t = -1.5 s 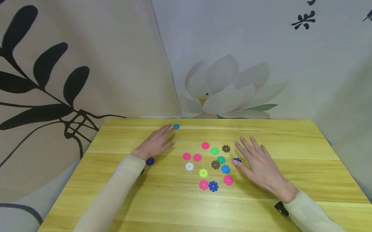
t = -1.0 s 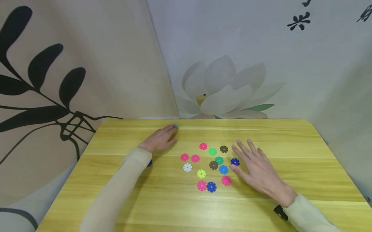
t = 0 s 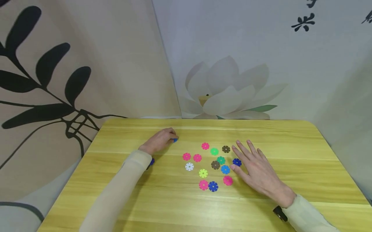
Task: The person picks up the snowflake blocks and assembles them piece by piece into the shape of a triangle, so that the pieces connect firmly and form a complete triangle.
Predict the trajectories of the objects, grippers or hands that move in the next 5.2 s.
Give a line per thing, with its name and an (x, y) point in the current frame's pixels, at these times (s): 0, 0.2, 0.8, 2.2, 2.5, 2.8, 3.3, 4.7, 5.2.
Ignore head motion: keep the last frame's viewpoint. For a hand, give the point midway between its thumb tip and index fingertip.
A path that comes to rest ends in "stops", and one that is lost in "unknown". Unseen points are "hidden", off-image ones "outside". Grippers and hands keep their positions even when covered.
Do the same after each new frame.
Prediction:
light blue snowflake block: (175, 140) (174, 140) (173, 139) (184, 144) (186, 146) (186, 145) (188, 147) (201, 158) (202, 159)
dark blue snowflake block: (237, 162) (237, 162) (237, 162) (237, 162) (237, 162) (239, 164) (236, 160) (218, 157) (215, 157)
left hand: (173, 140) (172, 140) (172, 139) (182, 145) (183, 145) (184, 144) (185, 145) (197, 156) (198, 157)

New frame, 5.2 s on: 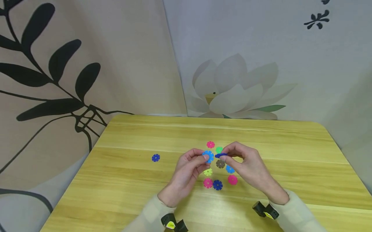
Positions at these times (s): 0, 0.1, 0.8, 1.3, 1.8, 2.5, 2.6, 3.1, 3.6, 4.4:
dark blue snowflake block: (221, 155) (221, 155) (221, 157) (219, 158) (217, 158) (214, 153) stops
right hand: (218, 157) (217, 158) (217, 161) (218, 162) (217, 162) (219, 159) (221, 159) (227, 162) (227, 166) (226, 170)

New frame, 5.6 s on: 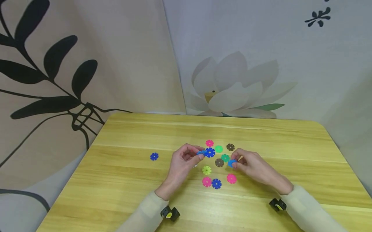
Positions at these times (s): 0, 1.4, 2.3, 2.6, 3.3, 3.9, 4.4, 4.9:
light blue snowflake block: (202, 153) (206, 156) (208, 157) (208, 157) (209, 158) (208, 159) (207, 158) (206, 161)
dark blue snowflake block: (210, 153) (214, 157) (216, 159) stops
light blue snowflake block: (232, 163) (230, 158) (226, 159) (226, 159) (225, 159) stops
left hand: (198, 154) (201, 157) (204, 158) (204, 158) (205, 161) (204, 162) (204, 160) (212, 159)
right hand: (229, 163) (226, 158) (223, 159) (222, 159) (221, 160) (220, 162) stops

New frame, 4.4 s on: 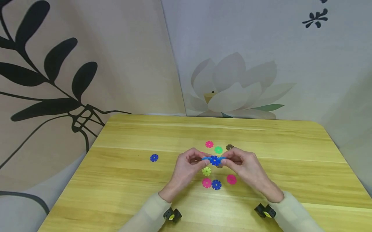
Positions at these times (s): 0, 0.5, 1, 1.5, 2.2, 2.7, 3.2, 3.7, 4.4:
light blue snowflake block: (207, 159) (205, 162) (204, 162) (200, 162) (199, 162) (199, 162) (199, 161) (201, 162) (201, 164)
dark blue snowflake block: (214, 160) (214, 161) (212, 161) (209, 160) (207, 161) (208, 160) (207, 160) (209, 161) (210, 163)
pink snowflake block: (231, 179) (231, 179) (231, 179) (231, 179) (231, 179) (231, 180) (234, 178) (237, 169) (230, 164)
left hand: (204, 160) (212, 160) (210, 161) (208, 160) (206, 161) (206, 161) (206, 160) (208, 162) (208, 163)
right hand: (218, 161) (217, 161) (216, 161) (223, 169) (224, 178) (225, 180) (228, 178) (229, 169) (226, 163)

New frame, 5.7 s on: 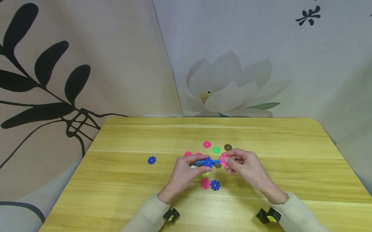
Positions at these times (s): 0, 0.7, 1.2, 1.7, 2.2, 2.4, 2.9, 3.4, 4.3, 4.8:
light blue snowflake block: (200, 164) (200, 163) (198, 164) (198, 164) (196, 164) (194, 163) stops
dark blue snowflake block: (209, 163) (207, 162) (204, 163) (202, 164) (201, 163) (199, 163) stops
light blue snowflake block: (217, 162) (214, 162) (213, 162) (212, 163) (209, 162) (208, 161) stops
pink snowflake block: (225, 160) (224, 162) (223, 162) (221, 162) (218, 161) stops
right hand: (220, 159) (219, 159) (218, 160) (215, 161) (220, 154) (224, 152) (224, 150) stops

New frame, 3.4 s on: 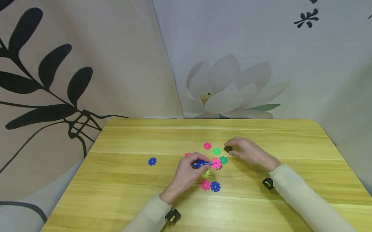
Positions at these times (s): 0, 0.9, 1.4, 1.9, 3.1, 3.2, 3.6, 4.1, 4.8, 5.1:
brown snowflake block: (228, 149) (228, 148) (229, 150) (229, 151) (227, 155) (227, 155) (226, 157) stops
right hand: (224, 149) (222, 149) (225, 149) (225, 149) (222, 154) (222, 154) (221, 157) (221, 159) stops

